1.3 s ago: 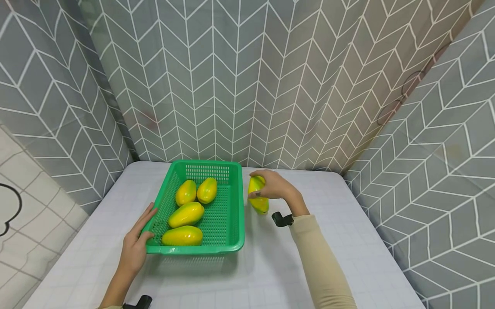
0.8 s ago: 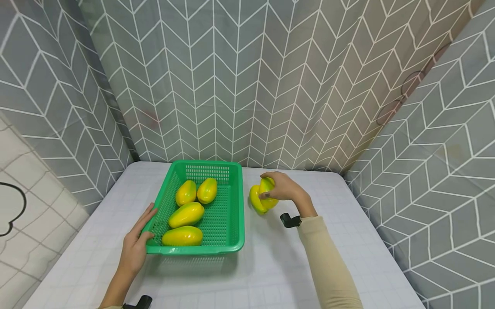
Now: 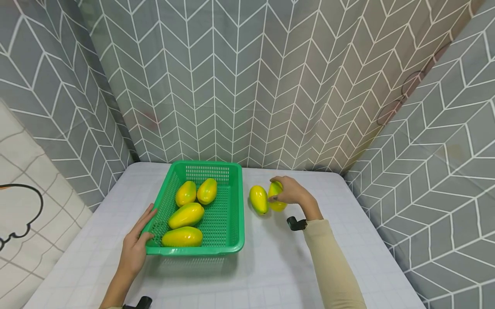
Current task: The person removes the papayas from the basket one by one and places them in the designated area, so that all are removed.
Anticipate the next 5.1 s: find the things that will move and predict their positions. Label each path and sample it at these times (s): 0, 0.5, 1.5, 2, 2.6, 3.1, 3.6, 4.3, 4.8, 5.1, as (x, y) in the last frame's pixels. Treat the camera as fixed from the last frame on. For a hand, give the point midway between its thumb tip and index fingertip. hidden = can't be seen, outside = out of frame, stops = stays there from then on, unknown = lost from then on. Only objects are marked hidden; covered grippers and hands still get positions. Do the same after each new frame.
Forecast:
right hand: (268, 191) (270, 195) (270, 200) (271, 201) (271, 199) (266, 191) (259, 185) (235, 182) (221, 183) (215, 186)

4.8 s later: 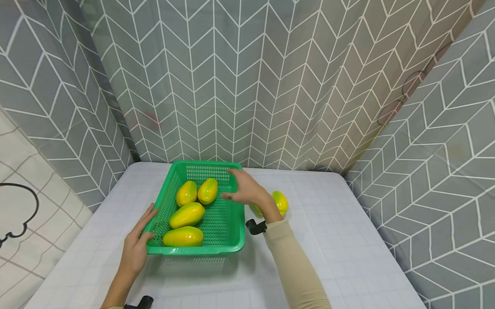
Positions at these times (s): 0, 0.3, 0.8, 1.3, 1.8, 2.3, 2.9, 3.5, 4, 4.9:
right hand: (222, 183) (216, 185) (210, 189) (200, 195) (193, 203) (185, 214) (178, 229) (176, 236) (175, 239) (179, 236)

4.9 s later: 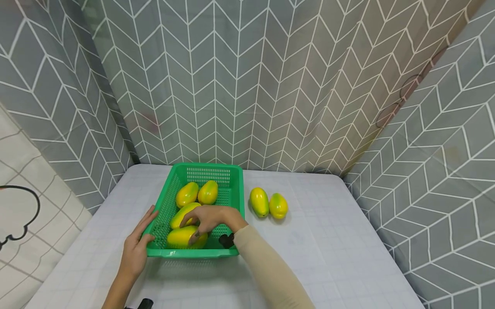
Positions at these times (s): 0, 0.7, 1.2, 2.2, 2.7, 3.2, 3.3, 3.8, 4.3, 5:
yellow-green papaya: (187, 238) (191, 233) (193, 223) (212, 198) (226, 191) (236, 188) (239, 188) (252, 188) (262, 190) (277, 190)
right hand: (180, 238) (185, 233) (186, 223) (206, 195) (221, 187) (233, 183) (236, 183) (249, 184) (259, 186) (275, 187)

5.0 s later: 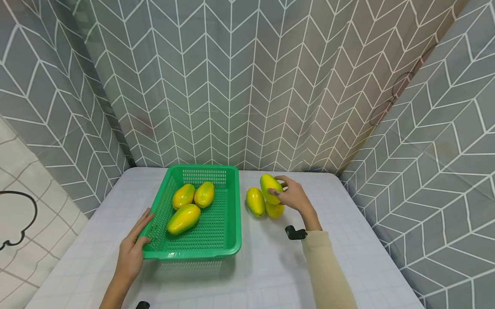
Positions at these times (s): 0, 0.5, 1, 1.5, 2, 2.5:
yellow-green papaya: (271, 189) (283, 190) (291, 193) (295, 198) (294, 204) (294, 205)
right hand: (269, 186) (282, 186) (291, 189) (295, 195) (294, 201) (293, 201)

